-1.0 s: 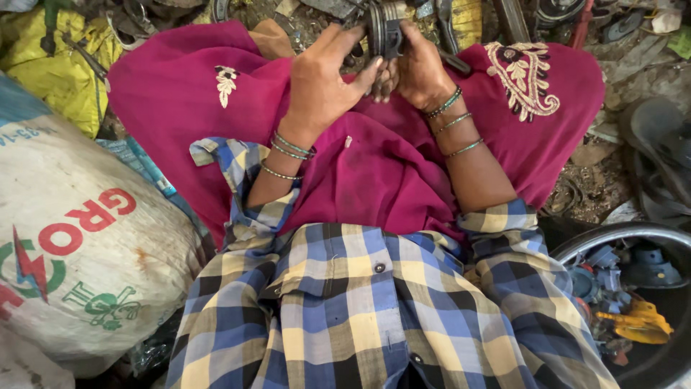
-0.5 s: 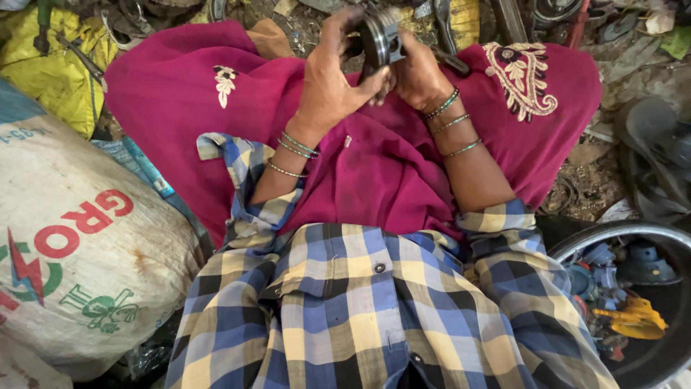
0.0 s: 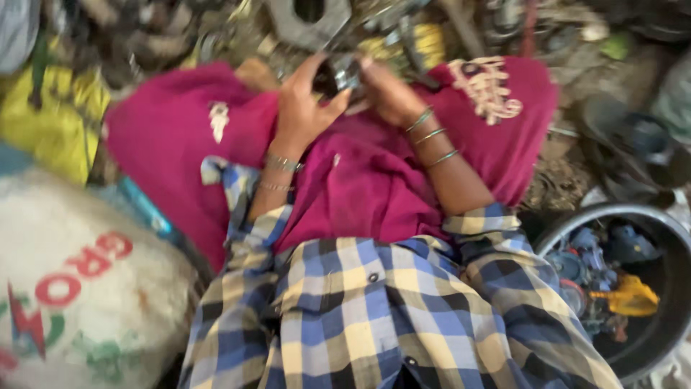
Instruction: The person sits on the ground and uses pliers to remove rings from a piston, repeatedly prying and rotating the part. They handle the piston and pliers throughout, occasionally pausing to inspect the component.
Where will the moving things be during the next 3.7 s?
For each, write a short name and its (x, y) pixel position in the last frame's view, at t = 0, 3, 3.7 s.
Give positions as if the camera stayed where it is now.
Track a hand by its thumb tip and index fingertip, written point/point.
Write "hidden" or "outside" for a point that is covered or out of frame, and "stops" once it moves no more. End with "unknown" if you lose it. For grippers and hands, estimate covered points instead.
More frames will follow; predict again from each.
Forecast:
left hand: (347, 92)/(326, 56) (319, 84)/(318, 61) (283, 5)/outside
right hand: (366, 65)/(343, 60) outside (426, 15)/outside

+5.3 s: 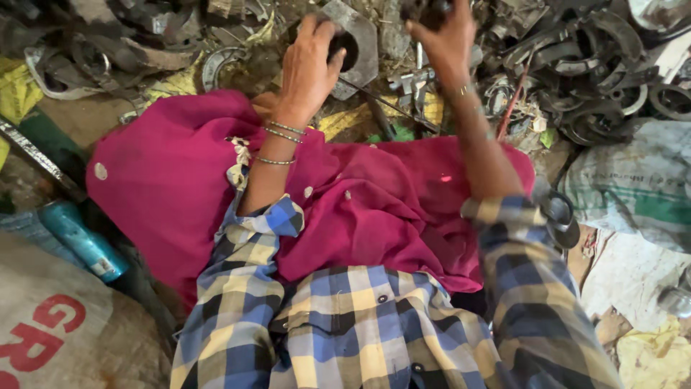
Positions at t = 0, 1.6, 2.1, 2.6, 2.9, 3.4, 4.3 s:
grooved metal piston: hidden hidden hidden outside (408, 100) (384, 92) (370, 97)
left hand: (345, 54)/(336, 29) (356, 59)/(344, 27) (364, 49)/(347, 18) (377, 49)/(357, 7) (399, 129)/(410, 67) (384, 125)/(391, 64) (383, 115)/(372, 70)
right hand: (404, 31)/outside (429, 23)/(458, 8) unknown

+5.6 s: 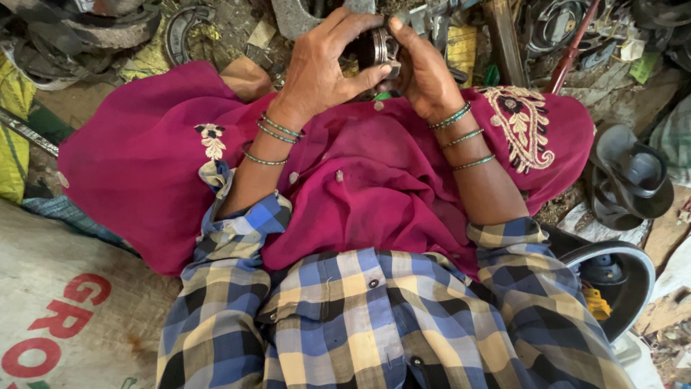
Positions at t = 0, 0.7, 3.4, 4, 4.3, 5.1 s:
grooved metal piston: (379, 52) (389, 46) hidden (316, 7) (320, 10) (378, 25)
left hand: (391, 71)/(377, 19) (385, 69)/(374, 5) unknown
right hand: (400, 24)/(381, 35) (407, 16)/(387, 23) (421, 44)/(420, 25) (433, 50)/(430, 29) (431, 44)/(428, 27) (370, 60)/outside

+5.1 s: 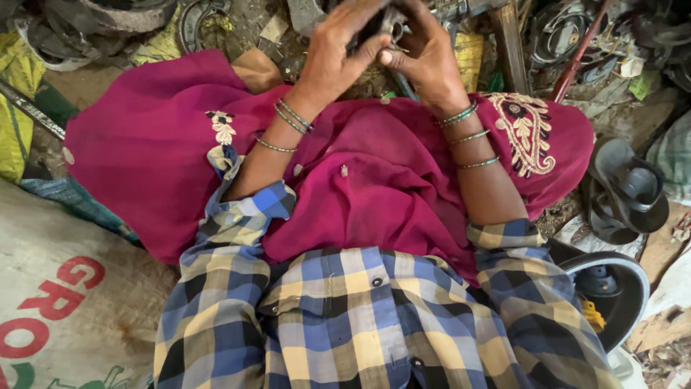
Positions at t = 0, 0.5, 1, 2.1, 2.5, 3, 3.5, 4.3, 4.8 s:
grooved metal piston: (389, 26) (376, 40) (383, 31) (394, 19) (398, 17) (398, 11) (385, 32) (386, 29) (392, 23)
left hand: (387, 38)/outside (362, 8)/(359, 7) (369, 20)/(365, 13) (375, 32)/(370, 23) (353, 21)/(355, 4) (366, 30)/(363, 20) (351, 7)/outside (365, 20)/(360, 5) (380, 33)/(371, 26)
right hand: (379, 60)/outside (368, 73)/(387, 10) (374, 59)/(394, 5) (409, 20)/(401, 9) (398, 28)/(399, 1) (404, 22)/outside (384, 47)/(391, 13) (411, 28)/(394, 19) (416, 20)/(397, 17)

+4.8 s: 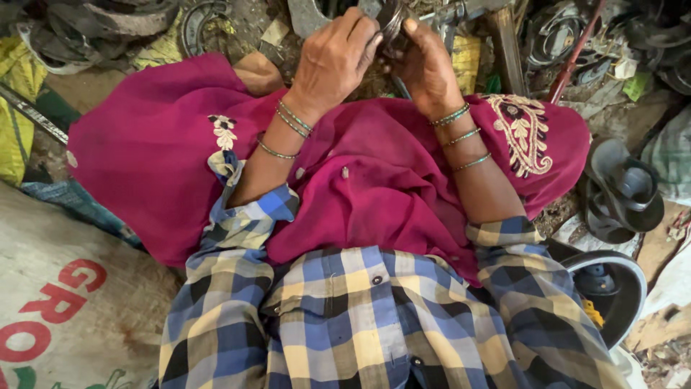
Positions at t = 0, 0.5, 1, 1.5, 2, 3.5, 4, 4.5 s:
grooved metal piston: (391, 27) (388, 24) (392, 25) (390, 29) (400, 19) (341, 81) outside outside
left hand: (379, 37)/(371, 29) (388, 46)/(377, 26) (372, 28)/(361, 26) (363, 29)/(357, 20) (373, 37)/(371, 28) (349, 18)/(343, 10) unknown
right hand: (414, 24)/(396, 21) (413, 25)/(393, 17) (393, 37)/(393, 3) (388, 45)/(392, 7) (393, 41)/outside (370, 113)/(344, 93) (422, 20)/outside (445, 5)/outside

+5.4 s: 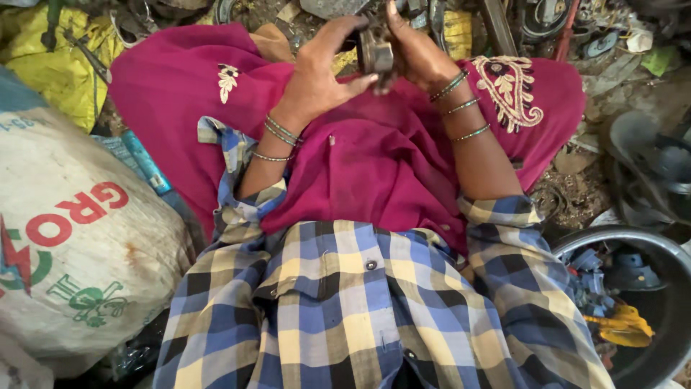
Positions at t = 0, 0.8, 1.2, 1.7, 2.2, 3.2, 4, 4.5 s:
grooved metal piston: (377, 52) (370, 47) (376, 52) (377, 62) (379, 56) (364, 54) (361, 22) outside
left hand: (374, 78)/(361, 21) (377, 68)/(359, 15) (369, 87)/(365, 23) (369, 91)/(371, 36) (371, 88)/(370, 27) (373, 77)/(348, 23) (360, 50)/outside outside
right hand: (397, 8)/(363, 40) (393, 37)/(361, 21) (394, 72)/(366, 23) (397, 68)/(368, 40) (406, 28)/(368, 36) (385, 35)/(362, 37) (409, 7)/(396, 28) (402, 32)/(408, 13)

